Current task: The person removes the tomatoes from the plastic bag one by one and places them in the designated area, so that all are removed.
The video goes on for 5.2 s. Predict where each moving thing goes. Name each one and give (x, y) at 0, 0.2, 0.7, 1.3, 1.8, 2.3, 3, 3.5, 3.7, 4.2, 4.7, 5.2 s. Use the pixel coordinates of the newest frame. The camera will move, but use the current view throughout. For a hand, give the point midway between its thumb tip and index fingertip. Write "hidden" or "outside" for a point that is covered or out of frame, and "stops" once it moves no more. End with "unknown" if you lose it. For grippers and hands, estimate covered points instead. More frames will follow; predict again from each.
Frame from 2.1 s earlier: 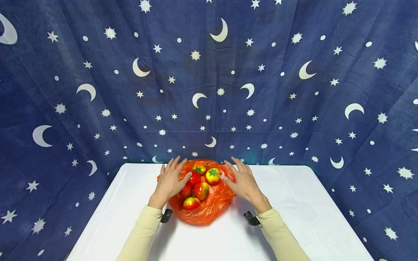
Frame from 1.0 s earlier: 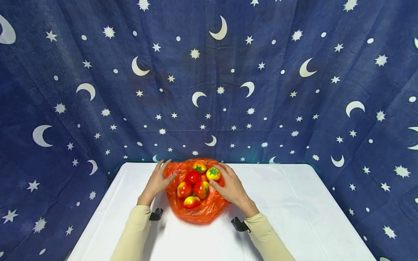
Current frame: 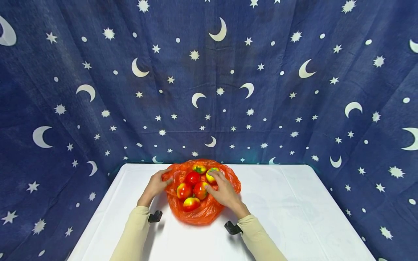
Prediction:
red and yellow tomato: (200, 191) (200, 191) (200, 191) (200, 191) (200, 190) (201, 190) (201, 190) (201, 187) (202, 185) (206, 182) (211, 180) (219, 180)
right hand: (208, 181) (208, 182) (207, 185) (206, 186) (204, 188) (202, 189) (200, 189) (202, 186) (202, 185) (206, 181) (211, 179) (219, 179)

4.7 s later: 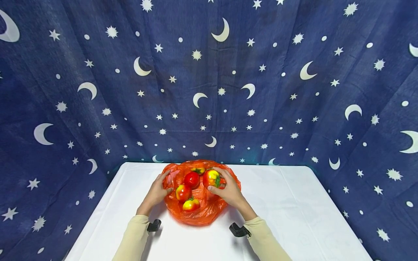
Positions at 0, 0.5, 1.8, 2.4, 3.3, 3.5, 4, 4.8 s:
red and yellow tomato: (212, 180) (220, 179) (243, 175) (249, 174) (250, 178) stops
right hand: (212, 179) (220, 178) (244, 174) (250, 172) (250, 175) (251, 176) (251, 174) (250, 171)

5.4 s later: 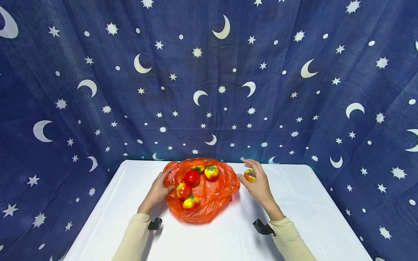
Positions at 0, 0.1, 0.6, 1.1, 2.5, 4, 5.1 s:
red and yellow tomato: (191, 203) (191, 203) (191, 203) (191, 203) (191, 203) (194, 199) (199, 192)
right hand: (242, 169) (239, 170) (225, 174) (209, 182) (189, 199) (190, 199) (196, 191)

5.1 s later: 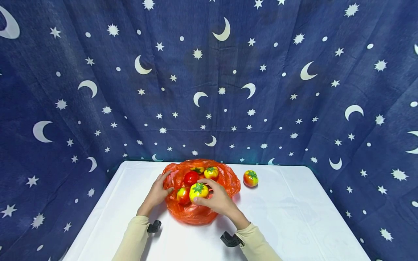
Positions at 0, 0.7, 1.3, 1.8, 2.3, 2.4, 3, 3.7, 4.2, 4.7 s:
red and yellow tomato: (199, 193) (214, 186) (227, 180) (239, 177) (248, 175) (249, 175) (257, 174) (264, 174) (268, 176) (268, 177)
right hand: (196, 192) (212, 185) (226, 179) (239, 176) (248, 174) (250, 173) (257, 172) (266, 172) (270, 173) (270, 174)

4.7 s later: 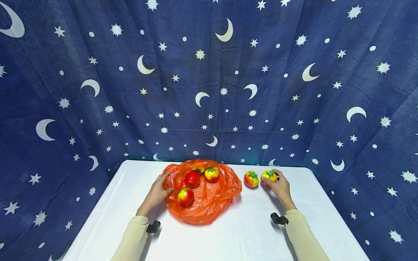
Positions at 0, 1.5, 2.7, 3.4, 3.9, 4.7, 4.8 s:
right hand: (271, 175) (271, 176) (261, 162) (243, 170) (233, 177) (218, 186) (216, 187)

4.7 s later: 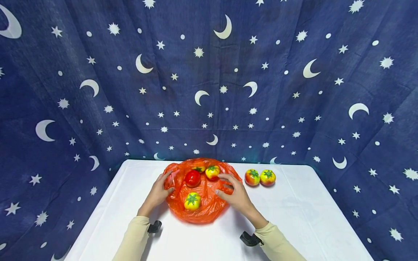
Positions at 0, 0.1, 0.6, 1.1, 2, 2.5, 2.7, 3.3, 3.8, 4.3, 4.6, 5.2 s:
red and yellow tomato: (193, 202) (193, 202) (193, 202) (193, 202) (193, 201) (192, 202) (192, 200) (192, 195) (197, 193) (206, 190) (211, 190) (221, 191)
right hand: (218, 185) (216, 186) (200, 189) (193, 193) (189, 202) (189, 202) (188, 201) (189, 196) (193, 194) (202, 190) (208, 189) (219, 191)

